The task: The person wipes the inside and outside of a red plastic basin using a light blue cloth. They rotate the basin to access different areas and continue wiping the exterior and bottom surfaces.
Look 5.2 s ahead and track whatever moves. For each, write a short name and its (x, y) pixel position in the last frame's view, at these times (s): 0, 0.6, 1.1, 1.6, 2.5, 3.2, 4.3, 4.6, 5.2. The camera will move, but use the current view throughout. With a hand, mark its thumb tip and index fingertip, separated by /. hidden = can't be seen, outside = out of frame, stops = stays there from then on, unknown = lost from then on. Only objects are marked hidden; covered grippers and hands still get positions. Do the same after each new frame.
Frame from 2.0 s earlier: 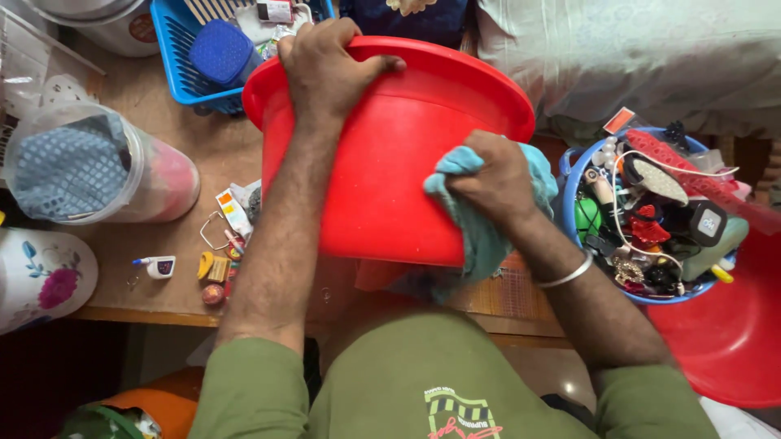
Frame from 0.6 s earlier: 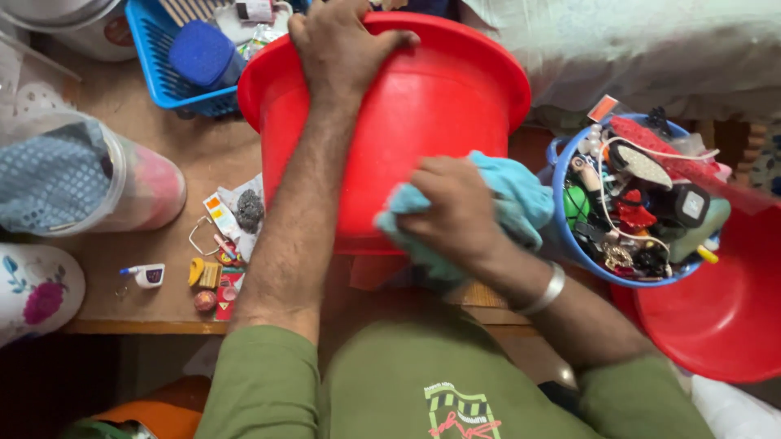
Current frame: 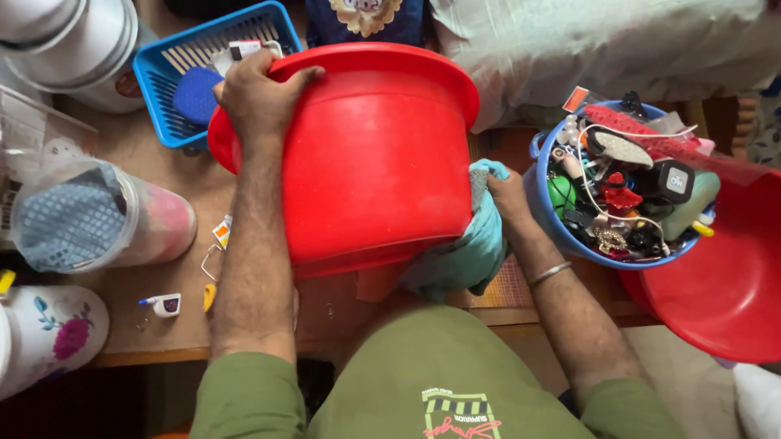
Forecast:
red plastic basin: (364, 159) (395, 182) (405, 173) (383, 177) (376, 197) (373, 196) (364, 173) (344, 175) (366, 190)
light blue cloth: (470, 241) (512, 229) (498, 231) (474, 225) (427, 198) (477, 144) (432, 192) (470, 192) (434, 170)
left hand: (325, 71)/(283, 81) (278, 129)/(280, 144) (372, 79)/(353, 81) (322, 87)/(303, 99) (300, 107)/(293, 116) (290, 110)/(282, 120) (249, 101)/(243, 115) (216, 119)/(215, 133) (246, 122)/(246, 130)
right hand: (477, 176)/(472, 174) (498, 177)/(495, 166) (478, 188)/(476, 169) (434, 202)/(437, 191) (344, 278)/(330, 238) (413, 149)/(411, 140) (370, 255)/(359, 232) (445, 213)/(447, 202) (335, 237)/(343, 212)

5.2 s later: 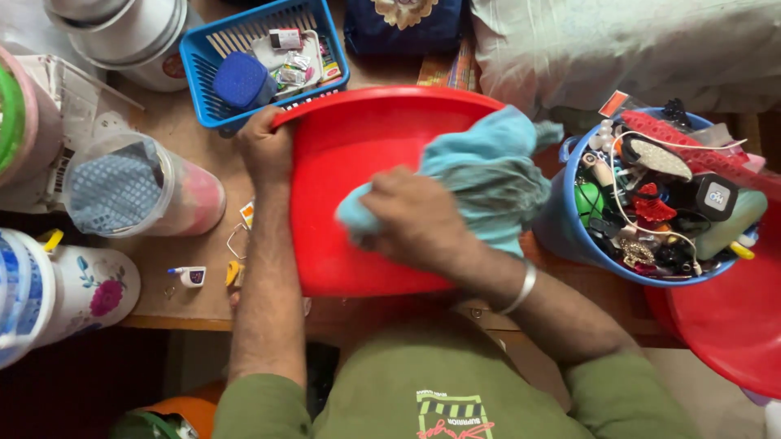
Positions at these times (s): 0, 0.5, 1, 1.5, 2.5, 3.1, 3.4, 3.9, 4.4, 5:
red plastic basin: (397, 189) (362, 221) (384, 250) (434, 232) (427, 219) (388, 204) (382, 213) (392, 209) stops
light blue cloth: (470, 180) (464, 221) (488, 254) (539, 248) (544, 221) (499, 221) (501, 258) (482, 241) (495, 267) (496, 248)
left hand: (284, 113)/(285, 121) (266, 137)/(260, 148) (422, 163)/(414, 167) (373, 131)/(363, 131) (353, 115)/(348, 119) (306, 117)/(298, 120) (331, 125)/(313, 117) (401, 124)/(358, 117) (397, 125)/(354, 119) (408, 124)/(367, 115)
right hand: (362, 239)/(372, 215) (464, 175)/(463, 166) (481, 184)/(504, 178) (528, 196)/(547, 171) (546, 153)/(553, 145) (485, 222)/(479, 203) (501, 255)/(493, 236) (458, 220)/(464, 205) (485, 259)/(494, 240) (481, 236)/(493, 217)

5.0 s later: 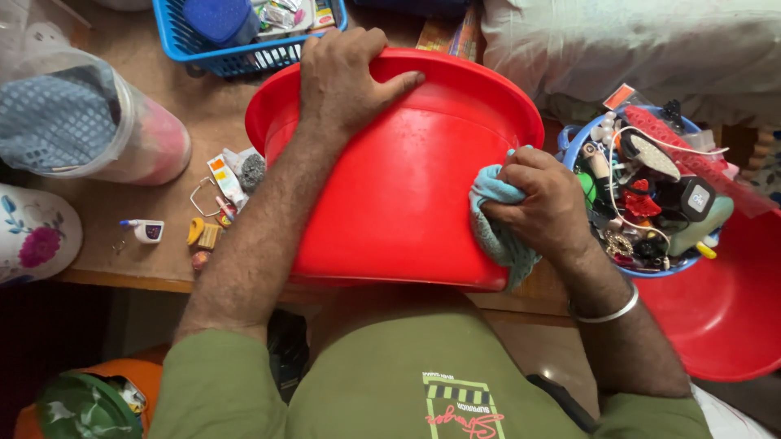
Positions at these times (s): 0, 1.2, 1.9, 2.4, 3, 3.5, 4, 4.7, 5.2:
red plastic basin: (397, 171) (358, 149) (355, 160) (357, 159) (358, 162) stops
light blue cloth: (500, 219) (480, 255) (473, 254) (466, 254) (464, 257) (471, 252) (477, 260) (474, 265) (486, 254)
left hand: (421, 81)/(376, 64) (293, 40)/(251, 58) (282, 55)/(249, 66) (288, 58)/(256, 69) (280, 64)/(253, 77) (283, 68)/(251, 87) (294, 60)/(271, 73) (297, 60)/(272, 76) (288, 65)/(261, 78)
right hand: (485, 207)/(500, 188) (477, 251)/(487, 249) (463, 228)/(475, 228) (457, 246)/(471, 239) (450, 234)/(459, 228) (454, 256)/(468, 243) (472, 255)/(476, 247) (468, 257)/(477, 247) (481, 226)/(485, 223)

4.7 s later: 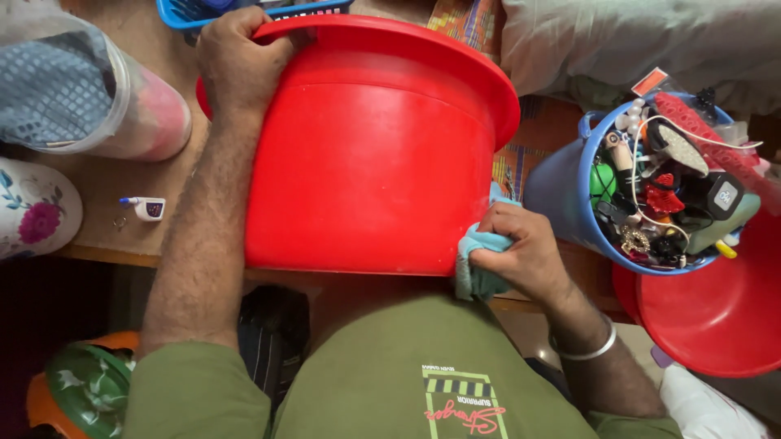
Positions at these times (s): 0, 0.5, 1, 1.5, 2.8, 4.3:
red plastic basin: (372, 146) (368, 141) (410, 142) (418, 150) (427, 153) (423, 160)
light blue cloth: (483, 254) (495, 241) (539, 242) (526, 248) (537, 197) (521, 164)
left hand: (300, 25)/(272, 43) (290, 31)/(260, 45) (258, 69)/(270, 79) (400, 40)/(364, 3) (415, 26)/(380, 37) (392, 26)/(356, 34)
right hand: (478, 245)/(488, 235) (492, 213)/(496, 209) (539, 204)/(539, 201) (510, 218)/(514, 206) (542, 156)/(551, 125) (401, 205)/(402, 177)

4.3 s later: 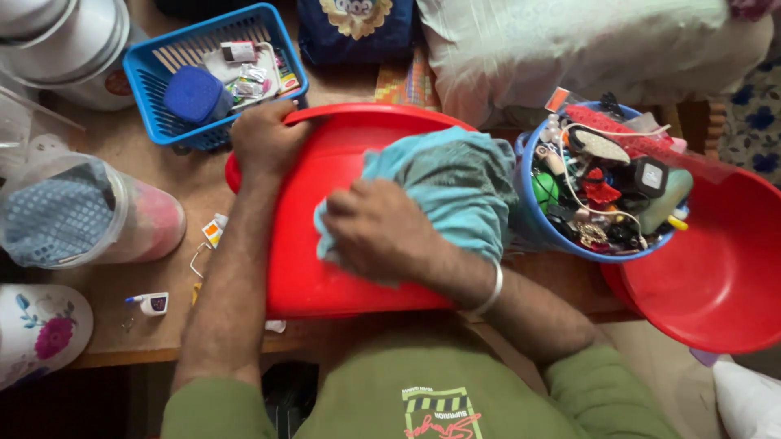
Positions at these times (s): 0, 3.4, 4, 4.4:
red plastic basin: (372, 210) (322, 198) stops
light blue cloth: (437, 193) (422, 233) (417, 256) (406, 247)
left hand: (319, 112)/(294, 123) (345, 117)/(308, 94) unknown
right hand: (347, 248)/(341, 224) (417, 246)/(410, 238) (411, 266)/(400, 259) (372, 252)/(356, 243)

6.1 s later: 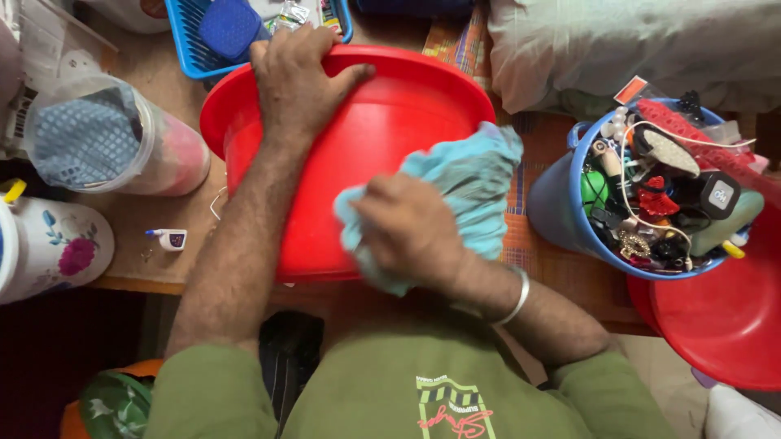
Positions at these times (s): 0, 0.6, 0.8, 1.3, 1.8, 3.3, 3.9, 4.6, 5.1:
red plastic basin: (354, 161) (342, 168) (401, 158) (435, 193) (427, 199) (403, 191) (407, 182) (371, 176) (407, 180)
light blue cloth: (442, 198) (479, 227) (542, 213) (531, 248) (521, 225) (499, 203) (509, 175) (496, 210) (514, 142)
left hand: (369, 70)/(332, 50) (286, 61)/(275, 65) (276, 59)/(277, 66) (306, 127)/(303, 109) (412, 94)/(399, 91) (353, 77)/(341, 79) (359, 68)/(347, 73) (279, 67)/(274, 72) (359, 71)/(355, 74)
right hand: (371, 223)/(358, 200) (468, 177)/(457, 176) (549, 168)/(538, 165) (525, 196)/(531, 180) (444, 163)/(449, 148) (483, 155)/(477, 138) (454, 137)/(452, 125) (492, 170)/(490, 160) (437, 129)/(431, 125)

